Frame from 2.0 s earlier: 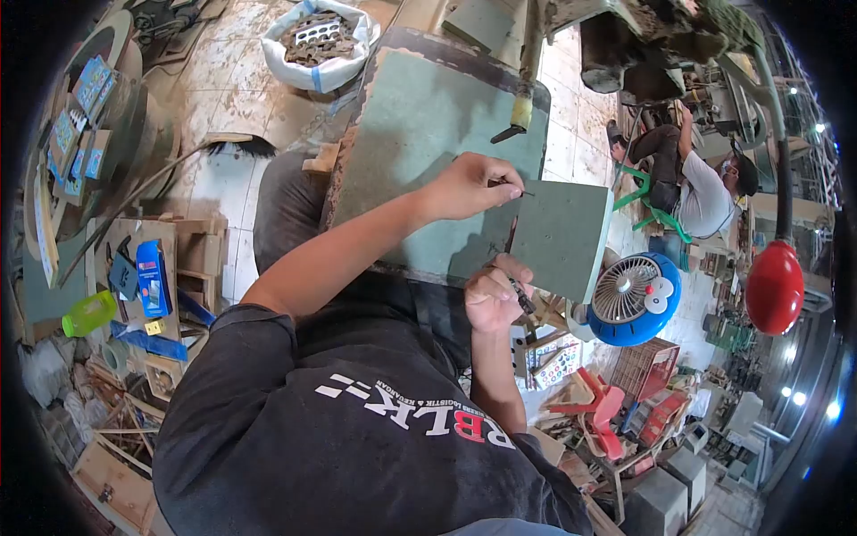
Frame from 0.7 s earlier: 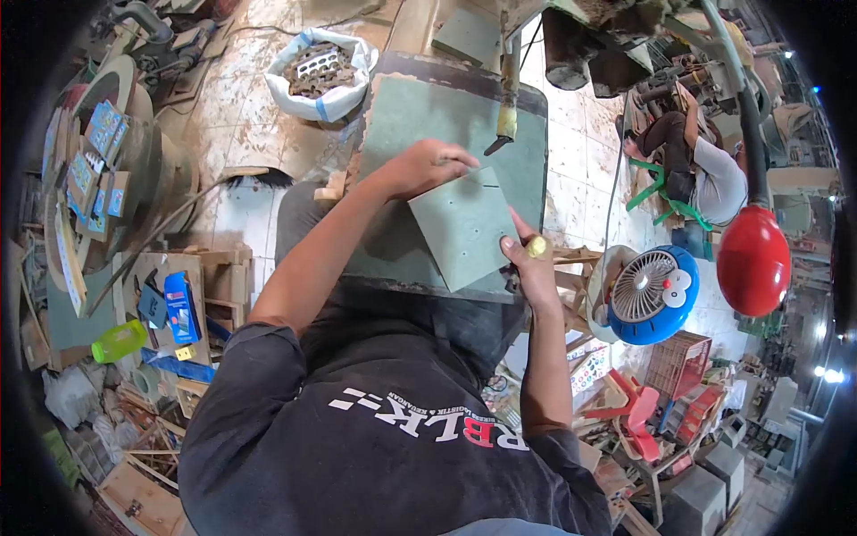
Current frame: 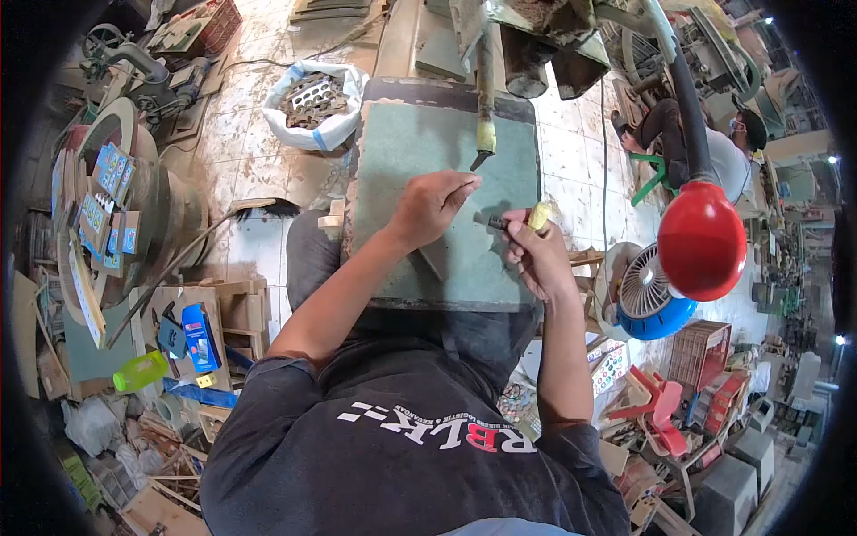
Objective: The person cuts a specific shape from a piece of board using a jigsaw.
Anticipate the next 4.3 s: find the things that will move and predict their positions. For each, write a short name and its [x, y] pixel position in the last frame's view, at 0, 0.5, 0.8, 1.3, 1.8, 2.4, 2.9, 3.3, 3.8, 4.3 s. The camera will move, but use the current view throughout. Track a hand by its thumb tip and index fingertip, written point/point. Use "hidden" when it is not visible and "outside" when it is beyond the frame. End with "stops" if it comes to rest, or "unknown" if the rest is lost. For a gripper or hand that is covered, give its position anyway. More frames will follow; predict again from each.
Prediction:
blade clamp with yellow handle: [525, 220] [501, 195] [495, 176] [506, 174] [503, 181] [503, 167] [501, 187] [505, 186] [508, 188] [508, 195]
thin saw blade: [477, 185] [468, 188] [460, 177] [470, 177] [477, 172] [478, 174] [480, 177] [481, 174] [478, 173] hidden
left hand: [469, 189]/[475, 181] [465, 191]/[470, 184] [460, 184]/[458, 180] [469, 182]/[473, 176] [468, 178]/[478, 167] [468, 185]/[480, 168] [472, 186]/[481, 167] [474, 185]/[483, 164] [479, 178]/[481, 164] [491, 178]/[475, 181]
right hand: [514, 217]/[513, 222] [483, 198]/[486, 182] [475, 182]/[476, 169] [487, 182]/[485, 166] [495, 179]/[491, 166] [499, 192]/[519, 147] [506, 170]/[505, 161] [519, 152]/[512, 149] [521, 149]/[510, 155] [495, 197]/[525, 162]

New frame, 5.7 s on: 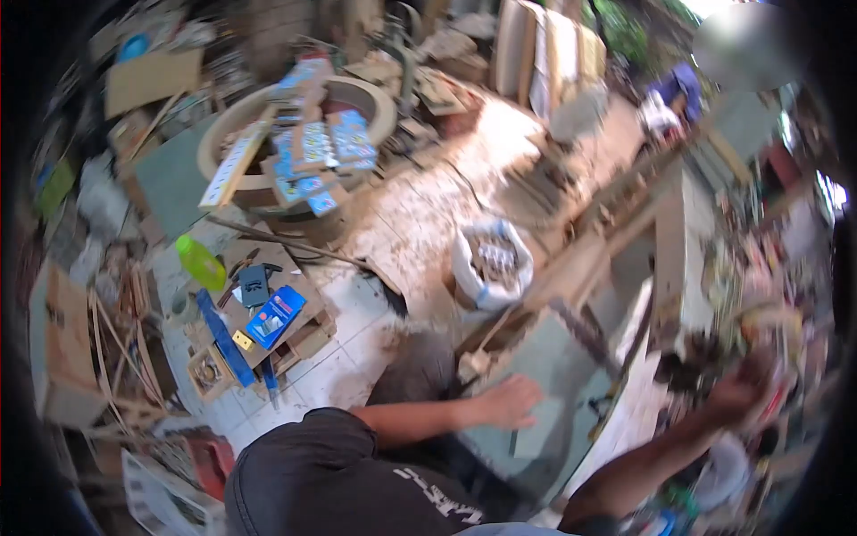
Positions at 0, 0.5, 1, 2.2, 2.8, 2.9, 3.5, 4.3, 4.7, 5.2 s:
green square board: [536, 426] [552, 426] [541, 416] [558, 391] [553, 395] [553, 396] [547, 400] [544, 402] [546, 407] [546, 413]
red gooseneck lamp: [769, 395] [769, 326] [759, 266] hidden hidden hidden hidden hidden hidden hidden
left hand: [532, 420]/[541, 395] [533, 418]/[545, 394] [530, 412]/[537, 378] [521, 407]/[556, 380] [528, 419]/[552, 382] [530, 420]/[551, 383] [534, 400]/[560, 381] [534, 409]/[560, 383] [537, 413]/[558, 384] [536, 425]/[551, 388]
right hand: [766, 377]/[767, 358] [741, 388]/[736, 383] [531, 439]/[549, 430] [548, 420]/[562, 409] [553, 416]/[564, 407] [553, 416]/[564, 407] [516, 423]/[571, 409] [514, 431]/[553, 415] [521, 438]/[556, 415] [530, 450]/[559, 420]

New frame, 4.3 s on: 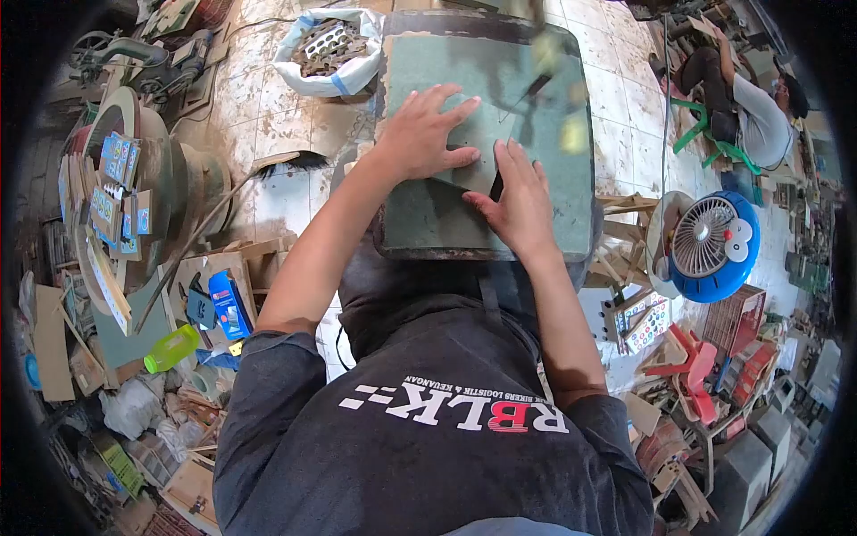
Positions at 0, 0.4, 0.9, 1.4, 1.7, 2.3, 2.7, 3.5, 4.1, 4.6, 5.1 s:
green square board: [466, 142] [474, 147] [480, 155] [480, 161] [483, 159] [482, 158] [486, 161] [487, 160] [490, 157] stops
left hand: [473, 153]/[477, 99] [479, 156]/[474, 103] [489, 172]/[468, 115] [478, 210]/[464, 124] [475, 208]/[465, 124] [475, 206]/[467, 122] [481, 211]/[468, 125] [478, 214]/[476, 131] [481, 209]/[476, 127] stops
right hand: [471, 198]/[501, 144] [487, 199]/[505, 141] [511, 205]/[515, 145] [510, 201]/[517, 146] [510, 201]/[517, 146] [513, 198]/[517, 144] [517, 202]/[519, 147] [517, 200]/[520, 144] [518, 197]/[521, 140] stops

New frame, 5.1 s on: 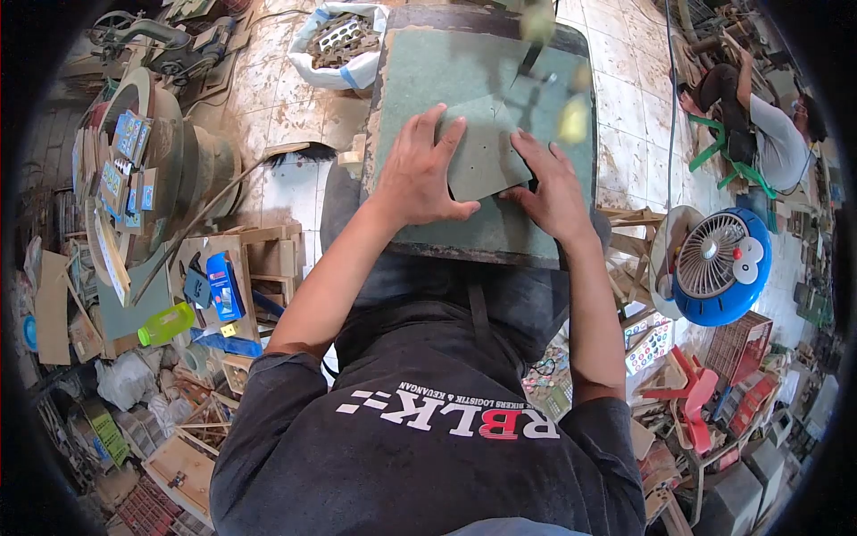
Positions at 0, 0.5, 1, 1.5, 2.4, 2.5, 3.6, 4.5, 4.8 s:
green square board: [479, 149] [478, 145] [481, 144] [483, 144] [483, 149] [483, 148] [495, 135] [507, 126] [507, 126]
right hand: [509, 196]/[515, 134] [512, 189]/[514, 131] [513, 187]/[516, 129] [515, 185]/[516, 126] [477, 199]/[513, 143] [486, 201]/[516, 141] [481, 187]/[531, 129] [515, 179]/[523, 114] [514, 179]/[522, 113]

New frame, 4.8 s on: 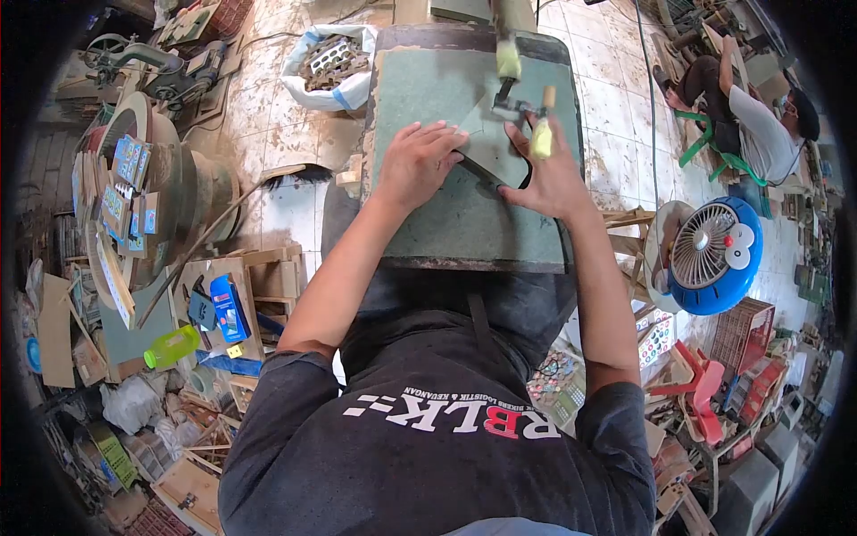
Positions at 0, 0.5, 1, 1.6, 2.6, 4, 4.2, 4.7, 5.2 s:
green square board: [495, 138] [496, 136] [495, 135] [498, 132] [497, 123] [497, 114] [494, 115] [477, 112] [466, 110]
right hand: [506, 188]/[509, 124] [506, 187]/[510, 123] [506, 185]/[511, 123] [507, 180]/[509, 120] [508, 176]/[510, 117] [492, 167]/[511, 125] [495, 158]/[513, 130] [509, 147]/[526, 95] [482, 154]/[513, 122]

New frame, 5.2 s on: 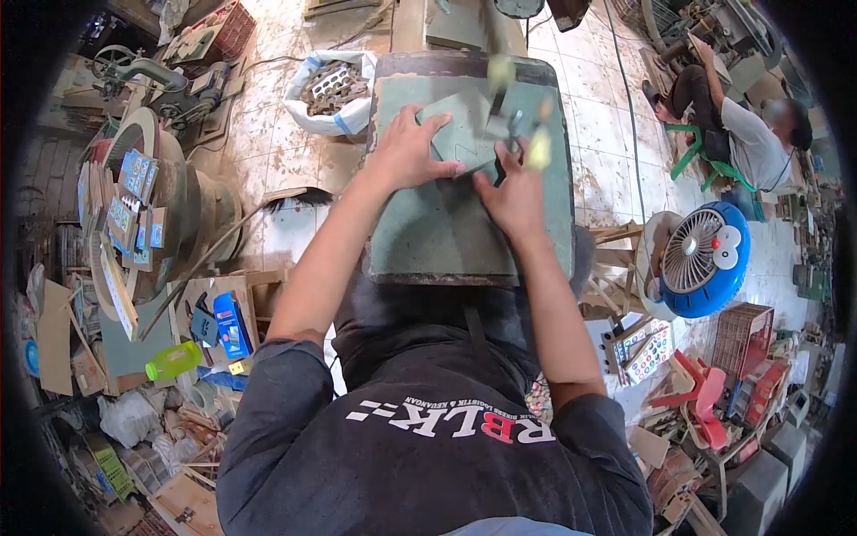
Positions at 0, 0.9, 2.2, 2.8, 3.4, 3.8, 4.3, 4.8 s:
green square board: [459, 134] [442, 149] [442, 146] [442, 142] [442, 138] [442, 136] stops
left hand: [457, 170]/[446, 114] [457, 184]/[421, 152] [453, 182]/[420, 144] [455, 178]/[420, 141] [453, 174]/[419, 138] stops
right hand: [475, 175]/[504, 143] [488, 192]/[481, 127] [482, 185]/[479, 132] [484, 180]/[480, 128] [485, 178]/[479, 128] [483, 172]/[479, 124] stops

